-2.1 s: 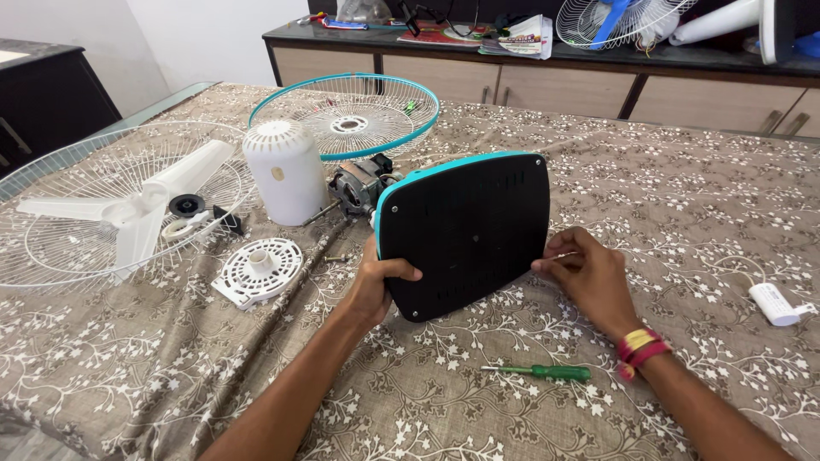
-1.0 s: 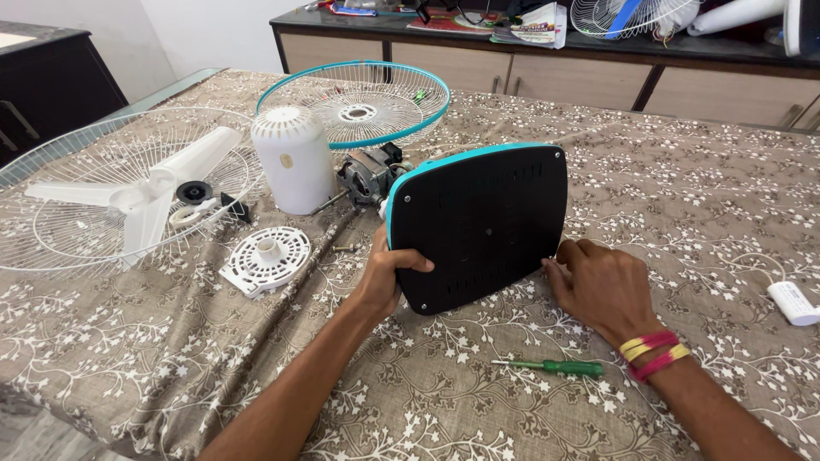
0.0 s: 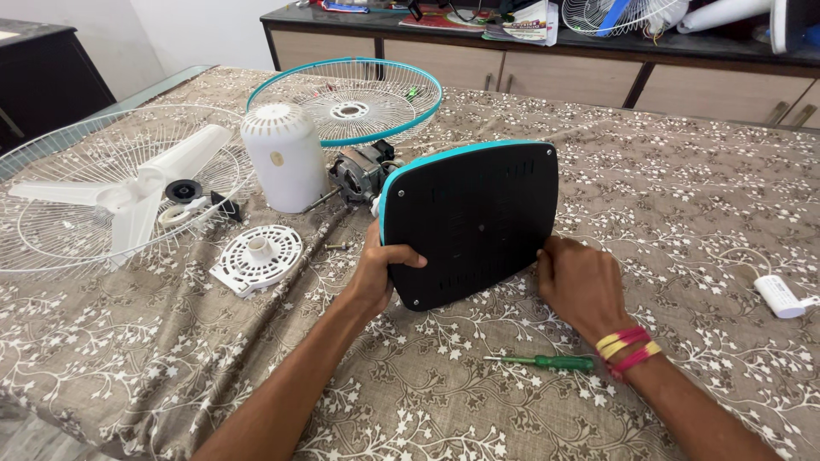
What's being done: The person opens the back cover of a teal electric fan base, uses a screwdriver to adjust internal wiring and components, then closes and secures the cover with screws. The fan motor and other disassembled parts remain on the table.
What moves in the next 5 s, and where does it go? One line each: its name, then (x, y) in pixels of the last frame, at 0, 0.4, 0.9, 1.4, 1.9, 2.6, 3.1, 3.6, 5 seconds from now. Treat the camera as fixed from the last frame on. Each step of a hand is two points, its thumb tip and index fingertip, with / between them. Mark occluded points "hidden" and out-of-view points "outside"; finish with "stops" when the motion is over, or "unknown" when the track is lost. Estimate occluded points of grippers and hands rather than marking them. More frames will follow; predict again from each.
teal fan base with black bottom cover: (469, 223) (471, 219) (462, 213) stops
green screwdriver: (547, 361) (547, 361) (542, 351) (587, 277) (579, 276) (564, 270) (567, 275) stops
left hand: (414, 263)/(421, 220) (424, 255)/(416, 200) (532, 234)/(541, 212) (548, 230)/(546, 208) (537, 243)/(534, 213) (540, 243)/(535, 213) (538, 233)/(533, 214) (536, 235)/(534, 216) (535, 237)/(541, 215)
right hand: (544, 253)/(554, 258) (552, 248)/(547, 261) (537, 362)/(543, 344) (585, 283)/(590, 274) (578, 280)/(579, 268) (575, 282)/(569, 266) (566, 274)/(573, 280) (565, 267)/(570, 274) (561, 274)/(561, 270)

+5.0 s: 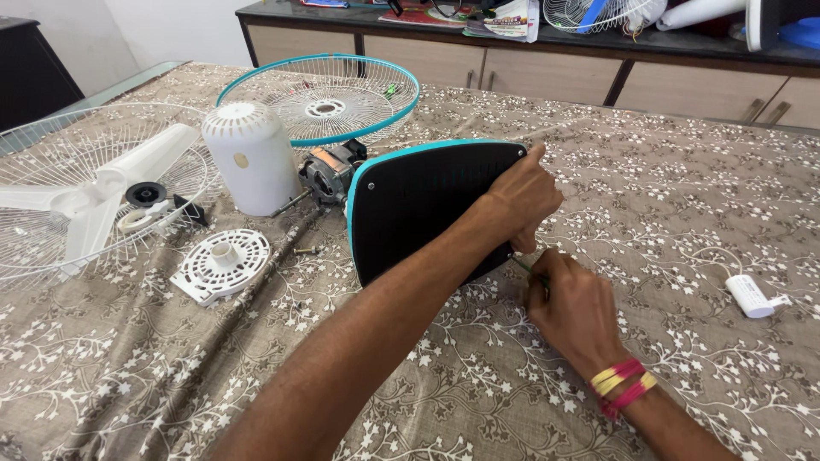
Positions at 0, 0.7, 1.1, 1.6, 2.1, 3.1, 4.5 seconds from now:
teal fan base with black bottom cover: (439, 210) (435, 207) (441, 210) (449, 216) (442, 224) (438, 219) (456, 212)
left hand: (515, 238)/(521, 216) (513, 236)/(524, 212) (518, 238)/(527, 214) (441, 220)/(426, 195) (393, 263)/(399, 228) (386, 260)/(397, 240) (419, 187)/(393, 148)
right hand: (540, 278)/(540, 273) (534, 270)/(524, 274) (538, 279)/(538, 269) (544, 275)/(539, 266) (551, 275)/(546, 259) (547, 279)/(543, 260) (538, 268)/(540, 255)

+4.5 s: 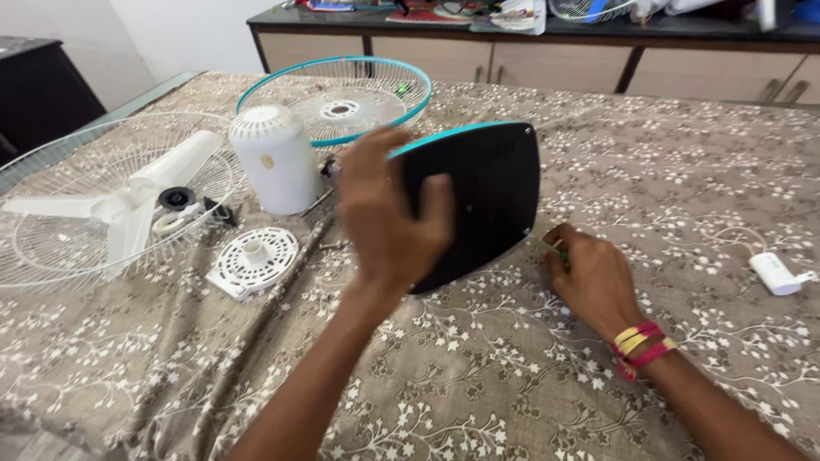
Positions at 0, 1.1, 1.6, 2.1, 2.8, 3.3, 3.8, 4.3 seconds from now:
teal fan base with black bottom cover: (468, 202) (441, 199) (445, 199) (448, 197) (445, 211) (471, 210) (522, 191) (541, 179)
green screwdriver: (559, 252) (557, 252) (546, 248) (553, 259) (397, 293) (519, 221) (564, 193) (587, 199)
metal fan motor: (333, 169) (333, 169) (333, 169) (333, 169) (333, 169) (333, 169) (333, 169) (353, 177)
left hand: (431, 180)/(406, 145) (532, 209)/(522, 197) (532, 201)/(518, 197) (544, 193)/(538, 193) (346, 173)/(360, 206) (441, 271)/(417, 216) (501, 305)/(505, 251) (362, 213)/(319, 166)
right hand: (549, 255)/(550, 244) (550, 252)/(551, 246) (550, 252)/(549, 246) (549, 241)/(543, 264) (363, 313)/(402, 247) (487, 233)/(520, 202) (500, 236)/(563, 158) (539, 219)/(586, 174)

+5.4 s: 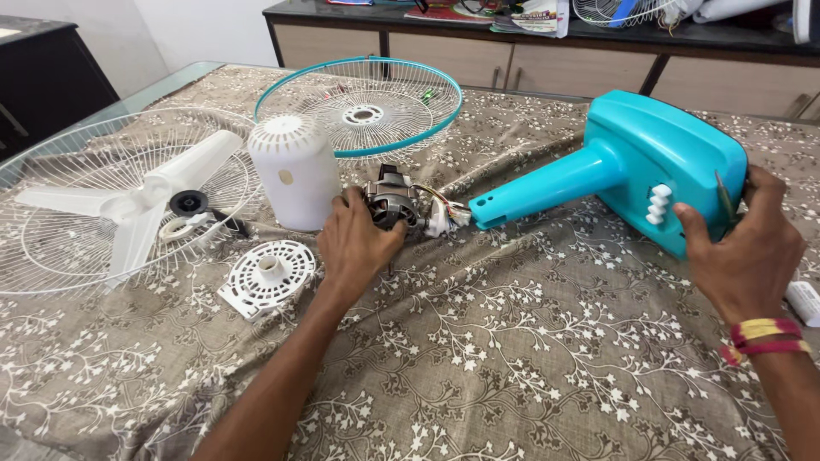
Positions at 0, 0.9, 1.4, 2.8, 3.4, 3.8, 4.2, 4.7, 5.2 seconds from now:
teal fan base with black bottom cover: (641, 173) (656, 171) (672, 172) (710, 174) (708, 187) (712, 188) (710, 184) (715, 185) (708, 185)
green screwdriver: (726, 202) (746, 186) (778, 171) outside (807, 219) outside (818, 226) outside outside
metal fan motor: (391, 202) (399, 183) (407, 192) (474, 221) (446, 206) (453, 221) (448, 223) (461, 229) (455, 237)
left hand: (400, 228)/(352, 195) (416, 197)/(369, 167) (421, 216)/(392, 175) (501, 250)/(451, 186) (472, 233)/(425, 183) (478, 250)/(430, 202) (471, 248)/(423, 210) (486, 250)/(480, 188) (521, 253)/(509, 201)
right hand: (675, 209)/(745, 184) (702, 192)/(756, 192) (725, 179)/(779, 173) (773, 230)/(796, 233) (779, 224)/outside (778, 232)/outside (772, 238)/(816, 232) (767, 240)/(814, 223) (764, 250)/outside

